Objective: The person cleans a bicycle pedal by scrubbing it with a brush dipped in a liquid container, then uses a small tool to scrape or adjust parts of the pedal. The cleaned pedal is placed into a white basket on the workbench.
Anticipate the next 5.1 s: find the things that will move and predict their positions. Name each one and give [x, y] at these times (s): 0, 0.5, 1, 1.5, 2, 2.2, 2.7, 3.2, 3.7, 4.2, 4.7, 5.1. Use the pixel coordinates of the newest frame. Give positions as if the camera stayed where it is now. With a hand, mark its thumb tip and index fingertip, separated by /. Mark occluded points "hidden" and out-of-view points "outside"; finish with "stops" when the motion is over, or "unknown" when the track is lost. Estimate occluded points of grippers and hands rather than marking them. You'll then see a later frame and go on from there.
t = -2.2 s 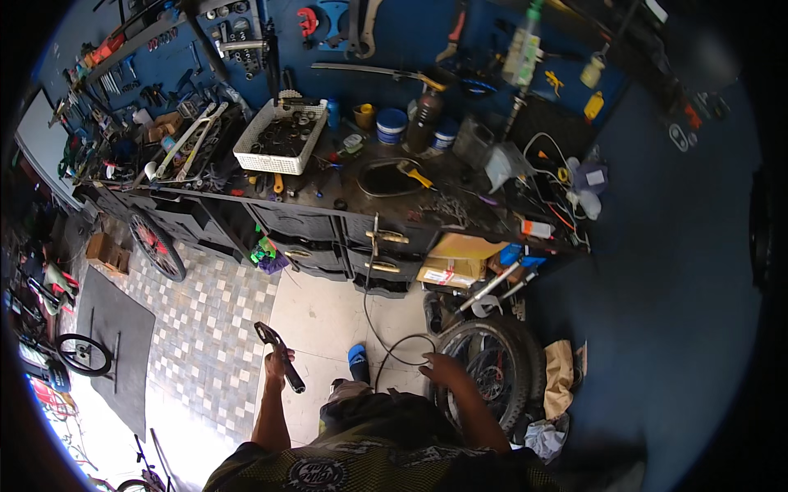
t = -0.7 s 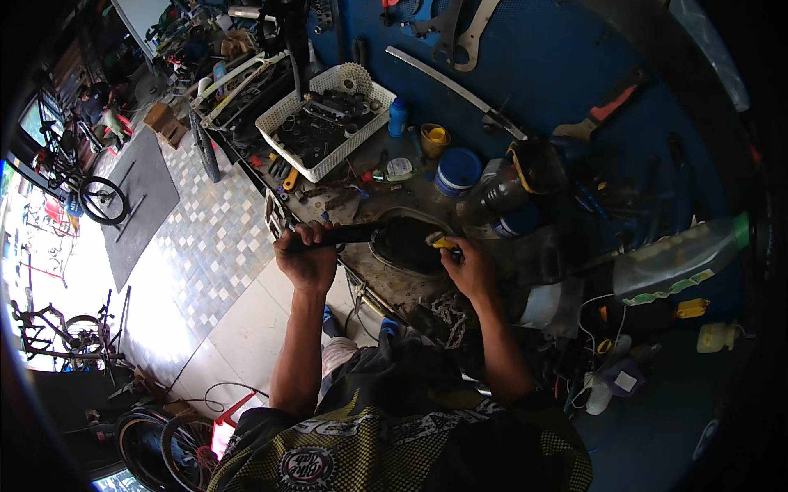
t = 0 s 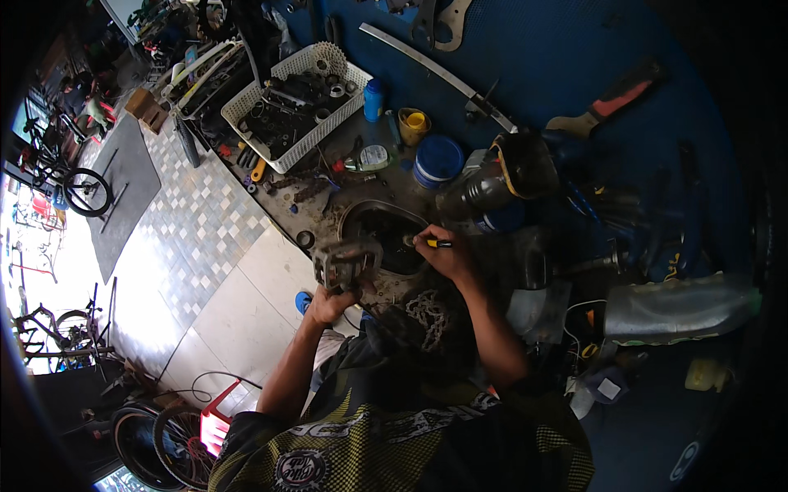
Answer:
black crank arm with metal pedal: [348, 268] [357, 285] [365, 288] [367, 297] [372, 307] [371, 307] [380, 311] [365, 298] [336, 276] [329, 273] [305, 258] [306, 258]
yellow-handled brush: [428, 242] [409, 215] [420, 224] [400, 247] [435, 233] [438, 249] [406, 223] [402, 244] [393, 254] [387, 260] [424, 242] [406, 227]
left hand: [354, 297]/[365, 265] [360, 303]/[369, 285] [362, 302]/[370, 285] [365, 314]/[369, 296] [367, 328]/[376, 301] [362, 330]/[371, 301] [364, 335]/[377, 305] [363, 314]/[370, 295] [350, 293]/[352, 277] [343, 294]/[346, 283] [318, 271]/[313, 274] [310, 266]/[308, 263]
right hand: [417, 240]/[424, 240] [387, 216]/[396, 219] [406, 225]/[411, 220] [383, 245]/[389, 239] [414, 227]/[428, 239] [415, 242]/[427, 245] [389, 219]/[407, 225] [384, 238]/[394, 248] [370, 248]/[385, 257] [368, 251]/[380, 261] [408, 244]/[413, 230] [389, 217]/[401, 228]

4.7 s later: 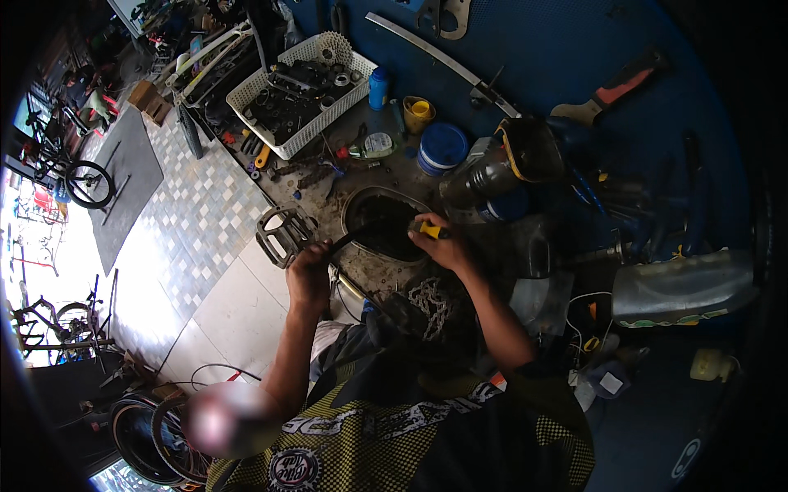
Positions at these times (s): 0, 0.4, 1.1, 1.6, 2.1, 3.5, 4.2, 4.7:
black crank arm with metal pedal: [308, 244] [309, 244] [308, 240] [309, 241] [307, 238] [303, 240] [314, 211] [313, 203]
yellow-handled brush: [427, 230] [409, 215] [408, 213] [408, 217] [410, 219] [406, 228] [425, 235] [402, 234]
left hand: [320, 257]/[316, 260] [313, 252]/[310, 250] [316, 252]/[315, 250] [318, 255]/[319, 252] [317, 252]/[317, 253] [309, 252]/[308, 254] [298, 200]/[315, 199] [303, 187]/[318, 188]
right hand: [412, 232]/[417, 218] [393, 204]/[404, 215] [393, 206]/[406, 214] [394, 209]/[407, 218] [394, 211]/[403, 216] [393, 224]/[394, 217] [409, 227]/[419, 229] [389, 225]/[393, 235]

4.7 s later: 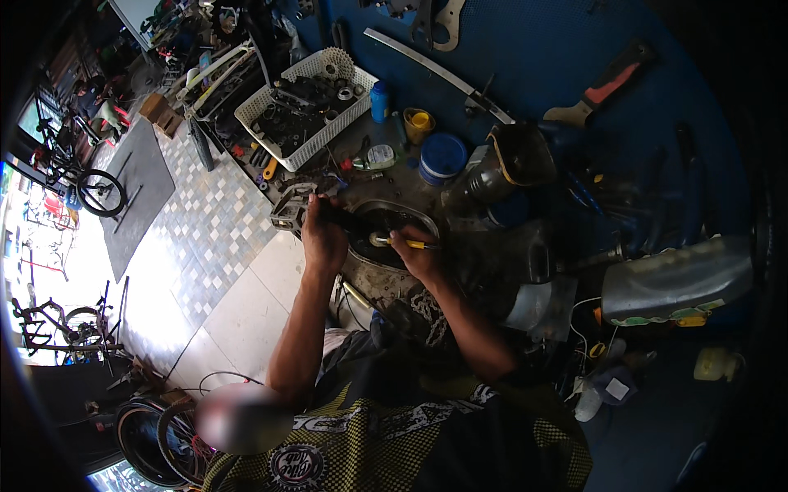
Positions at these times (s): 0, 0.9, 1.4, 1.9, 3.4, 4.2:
black crank arm with metal pedal: [318, 213] [316, 215] [315, 217] [318, 217] [365, 300] [308, 251]
yellow-handled brush: [404, 242] [396, 253] [412, 237] [400, 244] [413, 242] [418, 254]
left hand: [308, 197]/[322, 198] [304, 199]/[312, 199] [314, 209]/[322, 206] [313, 205]/[320, 203] [371, 322]/[378, 304] [278, 250]/[283, 265]
right hand: [391, 234]/[395, 243] [392, 256]/[389, 247] [395, 239]/[404, 237] [387, 249]/[390, 243] [402, 242]/[409, 241] [405, 252]/[410, 212]

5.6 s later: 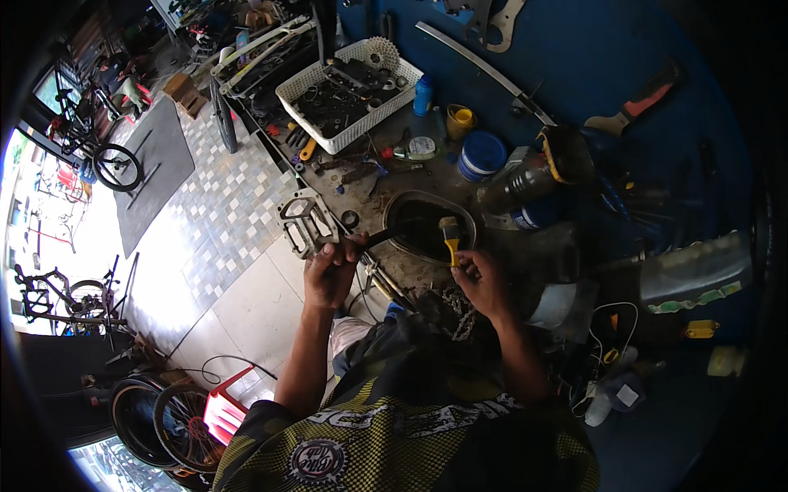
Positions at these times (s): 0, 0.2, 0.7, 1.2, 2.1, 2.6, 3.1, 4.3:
black crank arm with metal pedal: [329, 236] [314, 232] [382, 190] [415, 176] [411, 202] [418, 198] [424, 200] [405, 193]
yellow-handled brush: [452, 241] [451, 243] [452, 242] [457, 236] [455, 244] [442, 252] [448, 254] [460, 258]
left hand: [324, 248]/[336, 262] [319, 251]/[331, 258] [394, 221]/[383, 195] [401, 213]/[407, 200] [409, 241]/[409, 228] [398, 231]/[402, 219] [405, 238]/[411, 226] [406, 229]/[424, 210]
right hand: [455, 271]/[458, 255] [454, 273]/[458, 258] [446, 267]/[459, 239] [462, 242]/[468, 228] [446, 238]/[446, 239] [432, 238]/[438, 238] [437, 240]/[443, 240] [452, 248]/[457, 250]

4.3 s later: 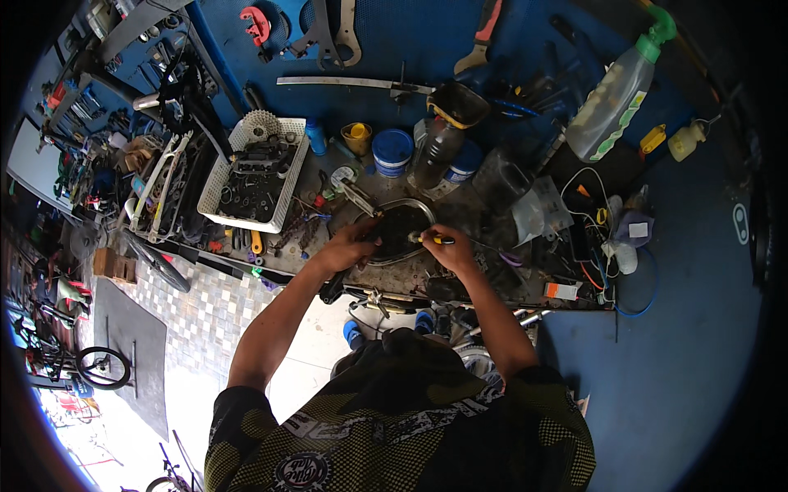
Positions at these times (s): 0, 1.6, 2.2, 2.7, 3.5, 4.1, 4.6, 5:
black crank arm with metal pedal: [356, 221] [349, 230] [365, 240] [355, 243] [368, 229] [370, 224] stops
yellow-handled brush: [432, 239] [420, 242] [413, 215] [404, 226] [415, 239] [404, 242] [429, 246] [423, 249]
left hand: [377, 247]/[379, 225] [360, 193]/[364, 208] [355, 213]/[361, 238] [353, 218]/[361, 241] [358, 222]/[376, 231] [354, 211]/[371, 223] [372, 219]/[368, 225] [372, 224]/[369, 227]
right hand: [421, 236]/[425, 235] [412, 242]/[416, 238] [397, 224]/[397, 214] [393, 226]/[393, 217] [401, 237]/[408, 240] [388, 236]/[391, 239] [419, 242]/[425, 237] [414, 252]/[421, 247]

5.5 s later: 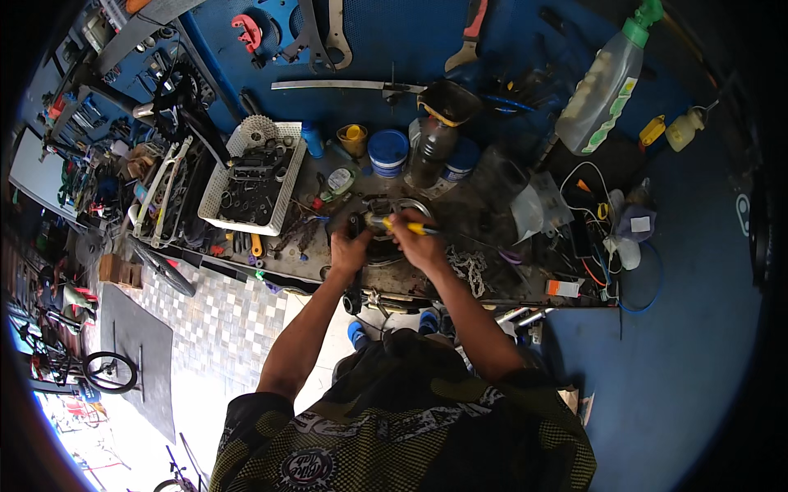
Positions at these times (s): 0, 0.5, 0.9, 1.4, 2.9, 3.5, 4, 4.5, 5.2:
black crank arm with metal pedal: [368, 228] [364, 229] [357, 227] [352, 231] [348, 232] [351, 226] [343, 213] stops
yellow-handled brush: [408, 226] [400, 228] [405, 232] [422, 224] [424, 226] [393, 232] [416, 227] [407, 224] [400, 229]
left hand: [369, 230]/[362, 222] [365, 232]/[358, 219] [360, 228]/[353, 218] [354, 231]/[351, 221] [345, 232]/[344, 218] [355, 227]/[347, 212] [348, 219]/[339, 204] [353, 218]/[349, 204] [351, 218]/[350, 205]
right hand: [401, 214]/[400, 224] [390, 223]/[396, 230] [389, 227]/[391, 226] [407, 221]/[407, 216] [406, 225]/[410, 224] [387, 229]/[391, 224] [401, 220]/[405, 226] [392, 226]/[394, 224] [385, 226]/[387, 224]

